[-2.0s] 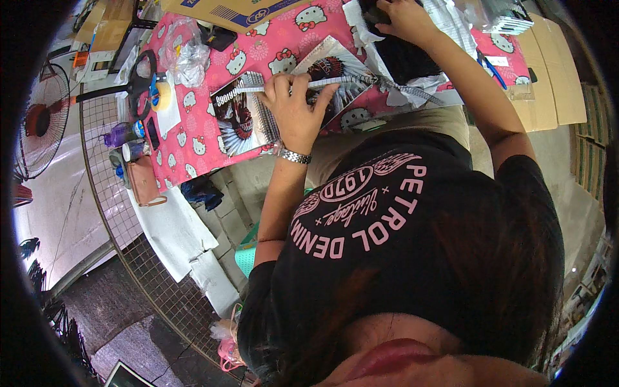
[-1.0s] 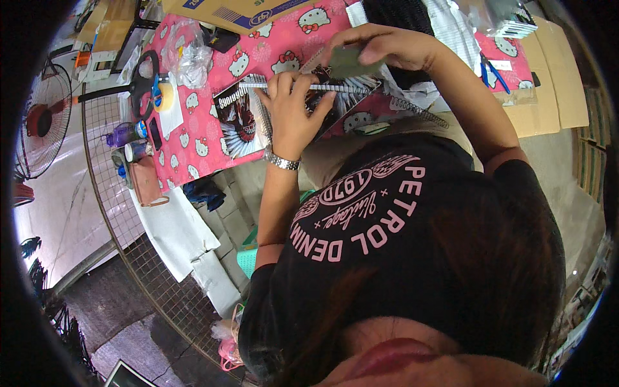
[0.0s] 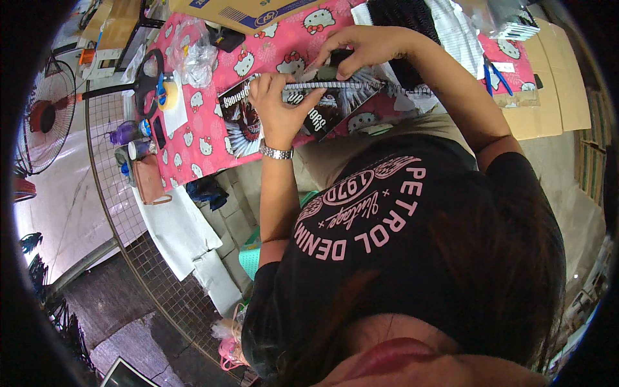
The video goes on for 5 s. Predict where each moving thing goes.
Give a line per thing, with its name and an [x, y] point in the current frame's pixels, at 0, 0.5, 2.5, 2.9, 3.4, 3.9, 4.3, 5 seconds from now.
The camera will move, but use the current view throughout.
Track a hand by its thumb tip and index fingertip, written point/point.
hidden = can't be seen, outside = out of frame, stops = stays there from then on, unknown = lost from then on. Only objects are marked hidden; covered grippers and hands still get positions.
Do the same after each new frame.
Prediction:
Warriors cover notebook: [314, 90] [313, 94] [309, 54] [325, 56] [326, 55] [249, 84] [239, 118] [244, 117]
dark green rubber pad: [330, 72] [327, 69] [386, 25] stops
blue-handled pliers: [493, 74] [493, 74] [488, 71] [353, 94] [326, 104] [449, 32] [490, 79] [490, 79]
black spiral binding coil: [348, 85] [322, 87] [303, 47] [321, 50] [320, 49] [290, 81] [259, 111] [263, 111]
left hand: [321, 93]/[294, 84] [307, 94]/[281, 86] [283, 87]/[278, 84] [301, 92]/[296, 86] [300, 97]/[296, 84] [224, 129]/[226, 124] [227, 150]/[219, 146] [233, 149]/[226, 138]
right hand: [343, 78]/[317, 70] [336, 79]/[311, 74] [485, 77]/[494, 66] [369, 103]/[357, 70] [344, 117]/[326, 90] [442, 46]/[440, 30] [473, 37]/[478, 26] [426, 25]/[433, 21]

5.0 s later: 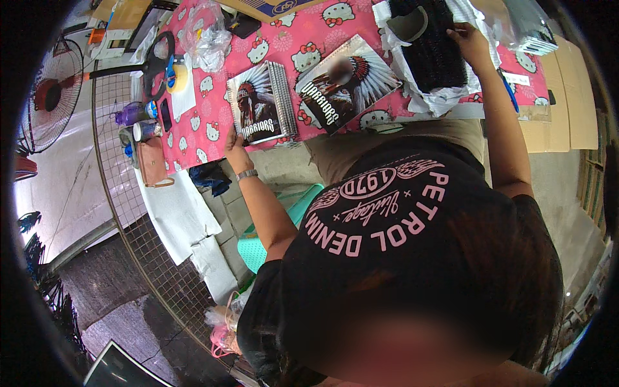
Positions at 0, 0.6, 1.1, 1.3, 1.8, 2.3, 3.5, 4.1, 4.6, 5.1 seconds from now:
Warriors cover notebook: [348, 83] [348, 83] [353, 81] [352, 79] [363, 75] [339, 92] [338, 89] [336, 100] [343, 78] [339, 93]
dark green rubber pad: [408, 25] [408, 25] [408, 25] [408, 25] [408, 25] [408, 25] [408, 25] [400, 44] [390, 66] [382, 78]
black spiral binding coil: hidden hidden hidden hidden hidden [429, 68] [434, 90] [434, 100] [431, 93] [428, 103]
left hand: [241, 136]/[234, 124] [290, 126]/[269, 113] [333, 59]/[330, 49] [331, 57]/[331, 51] [324, 77]/[330, 63] [365, 92]/[353, 82] [381, 90]/[377, 74] [357, 96]/[336, 90] [360, 83]/[337, 75] [356, 98]/[327, 85]
right hand: [446, 28]/[453, 25] [448, 31]/[452, 24] [455, 20]/[454, 11] [440, 26]/[449, 22] [450, 28]/[453, 23] [416, 67]/[405, 51] [407, 83]/[399, 70] [402, 42]/[398, 18] [416, 74]/[383, 65] [410, 89]/[372, 77]

